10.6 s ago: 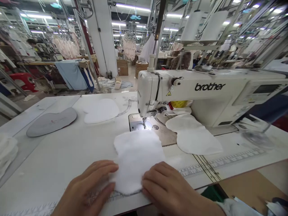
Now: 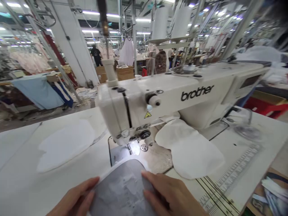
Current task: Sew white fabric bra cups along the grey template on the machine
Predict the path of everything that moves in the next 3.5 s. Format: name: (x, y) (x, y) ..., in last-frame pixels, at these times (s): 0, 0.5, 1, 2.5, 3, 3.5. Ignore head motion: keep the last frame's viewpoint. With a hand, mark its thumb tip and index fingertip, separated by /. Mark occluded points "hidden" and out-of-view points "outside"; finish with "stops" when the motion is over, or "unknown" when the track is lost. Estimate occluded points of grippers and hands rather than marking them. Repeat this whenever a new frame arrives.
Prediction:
white fabric bra cup piece: (122, 191) (123, 199) (124, 208) outside (120, 185) (120, 189)
grey bra cup template: (122, 192) (124, 199) (127, 207) outside (119, 186) (120, 191)

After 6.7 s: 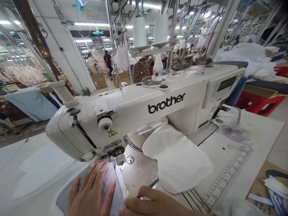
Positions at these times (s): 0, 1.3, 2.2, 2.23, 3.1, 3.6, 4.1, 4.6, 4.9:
white fabric bra cup piece: (101, 195) (93, 186) (90, 183) (90, 184) (85, 184) (80, 190) (82, 193) (84, 195) (84, 194)
grey bra cup template: (92, 195) (90, 185) (86, 182) (86, 182) (80, 182) (75, 187) (76, 191) (79, 194) (79, 194)
left hand: (107, 178)/(107, 165) (106, 165)/(104, 172) (106, 178)/(113, 172) (106, 178)/(113, 172) (109, 177)/(113, 172) (106, 177)/(112, 168) (103, 181)/(112, 168) (102, 179)/(110, 167) (103, 181)/(113, 167)
right hand: outside (114, 208)/(118, 197) (117, 199)/(118, 190) (117, 198)/(118, 189) (119, 192)/(119, 182) (118, 191)/(119, 183) (119, 191)/(121, 182) (120, 190)/(120, 182) (122, 188)/(118, 190)

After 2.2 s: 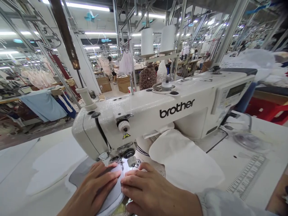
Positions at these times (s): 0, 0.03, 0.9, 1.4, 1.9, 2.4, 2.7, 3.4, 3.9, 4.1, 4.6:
white fabric bra cup piece: (99, 185) (99, 185) (94, 185) (90, 190) (91, 194) (92, 196) (93, 195) (97, 198) stops
grey bra cup template: (95, 183) (95, 183) (90, 182) (85, 187) (86, 192) (88, 195) (88, 194) (92, 198) stops
left hand: (114, 181)/(120, 175) (114, 180)/(120, 175) (117, 180)/(120, 175) (114, 180)/(119, 170) (111, 184)/(119, 171) (109, 182)/(116, 170) (111, 184)/(120, 170) (113, 183)/(119, 168) (115, 179)/(118, 168) (113, 177)/(116, 166) (113, 192)/(117, 170)
right hand: (125, 203)/(126, 194) (125, 202)/(125, 193) (127, 196)/(127, 185) (127, 195)/(127, 186) (127, 194)/(129, 185) (128, 193)/(128, 185) (130, 192)/(126, 193) (133, 189)/(131, 189) (136, 184)/(128, 183) (136, 184)/(130, 185) (138, 197)/(133, 199)

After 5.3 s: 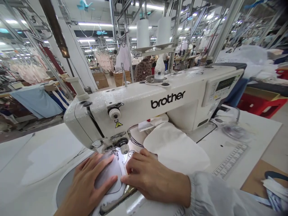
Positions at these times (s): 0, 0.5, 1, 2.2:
white fabric bra cup piece: (91, 186) (90, 182) (88, 180) (83, 185)
grey bra cup template: (89, 185) (88, 180) (86, 178) (79, 184)
left hand: (112, 177)/(113, 157) (111, 169)/(112, 158) (109, 169)/(115, 164) (103, 167)/(112, 162)
right hand: (130, 179)/(125, 182) (128, 171)/(120, 171) (129, 170)/(119, 167) (129, 170)/(119, 169)

